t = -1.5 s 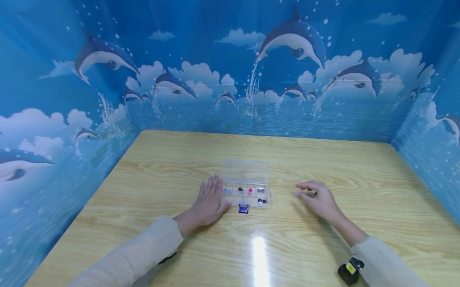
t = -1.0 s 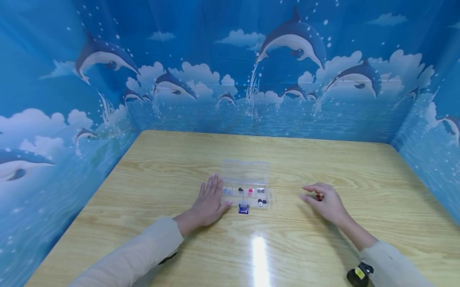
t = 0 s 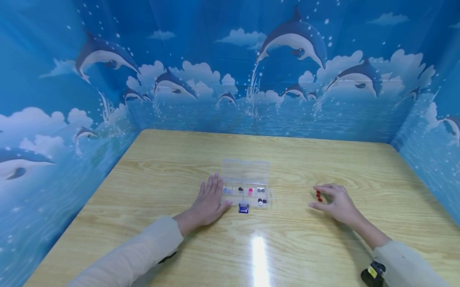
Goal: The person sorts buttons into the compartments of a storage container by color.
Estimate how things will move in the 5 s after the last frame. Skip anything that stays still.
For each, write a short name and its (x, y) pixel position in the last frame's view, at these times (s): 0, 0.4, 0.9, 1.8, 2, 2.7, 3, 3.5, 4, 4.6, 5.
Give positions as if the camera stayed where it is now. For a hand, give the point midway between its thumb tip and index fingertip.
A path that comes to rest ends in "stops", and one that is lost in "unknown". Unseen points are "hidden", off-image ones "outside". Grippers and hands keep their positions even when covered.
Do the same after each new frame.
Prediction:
red button: (320, 199) (320, 199) (320, 199) (320, 199) (320, 199) (320, 199) (320, 199) (322, 198) (322, 195) (314, 194) (307, 193)
right hand: (311, 197) (316, 198) (320, 200) (321, 200) (320, 200) (321, 199) (322, 200) (324, 199) (323, 195) (316, 194) (309, 192)

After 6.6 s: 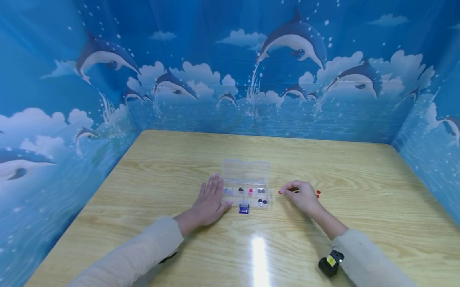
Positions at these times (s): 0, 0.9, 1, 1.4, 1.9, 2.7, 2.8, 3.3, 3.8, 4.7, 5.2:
red button: (280, 192) (267, 189) (265, 189) (255, 189) (245, 192) (234, 195) (234, 195) stops
right hand: (282, 192) (269, 189) (267, 189) (256, 189) (245, 191) (234, 194) (233, 195) (232, 197) (232, 197) (240, 190) (250, 190)

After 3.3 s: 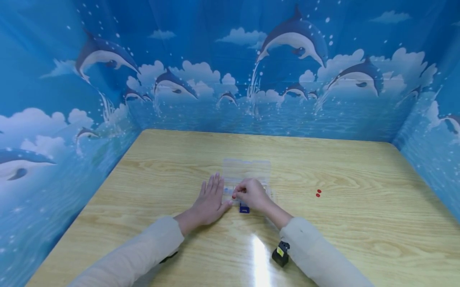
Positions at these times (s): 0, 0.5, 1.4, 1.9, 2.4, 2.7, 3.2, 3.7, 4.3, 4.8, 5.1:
right hand: (233, 196) (232, 197) (240, 190) (250, 189) (259, 188) (265, 187) (272, 187) (281, 189) (295, 191) (307, 193) (313, 195)

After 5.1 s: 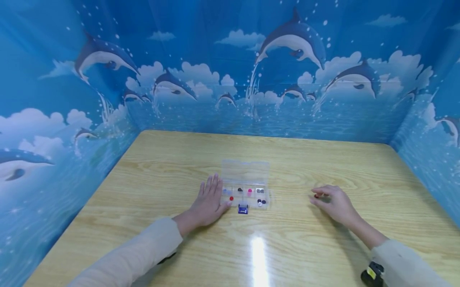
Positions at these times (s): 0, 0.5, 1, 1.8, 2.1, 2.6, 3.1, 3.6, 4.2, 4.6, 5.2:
red button: (316, 196) (316, 196) (316, 196) (316, 196) (316, 196) (317, 196) (317, 196) (318, 197) (315, 190) (311, 188) (302, 186)
right hand: (311, 196) (315, 196) (314, 196) (315, 195) (316, 196) (317, 197) (318, 199) (318, 198) (317, 190) (313, 187) (304, 185)

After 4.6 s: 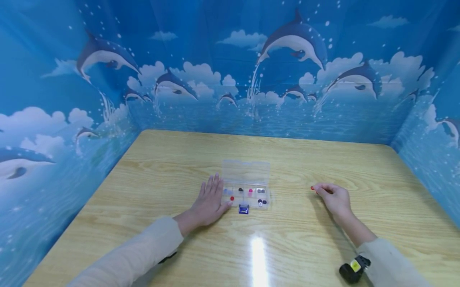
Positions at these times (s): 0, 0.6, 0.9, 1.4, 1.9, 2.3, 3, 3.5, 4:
red button: (312, 188) (303, 187) (297, 187) (289, 186) (280, 185) (274, 184) (259, 184) (248, 187) (241, 188)
right hand: (314, 187) (304, 186) (299, 186) (291, 185) (283, 185) (276, 183) (261, 184) (250, 186) (242, 188)

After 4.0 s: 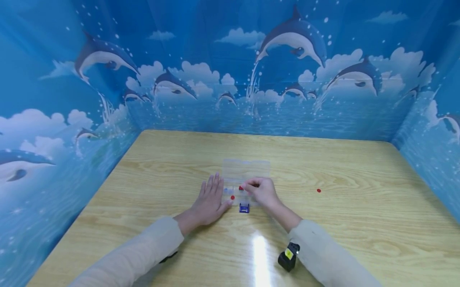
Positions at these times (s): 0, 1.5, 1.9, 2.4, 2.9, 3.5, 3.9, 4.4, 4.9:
red button: (241, 187) (238, 198) stops
right hand: (242, 187) (239, 189) (246, 186) (255, 185) (262, 186) (271, 188) (277, 190) (283, 192) (293, 193)

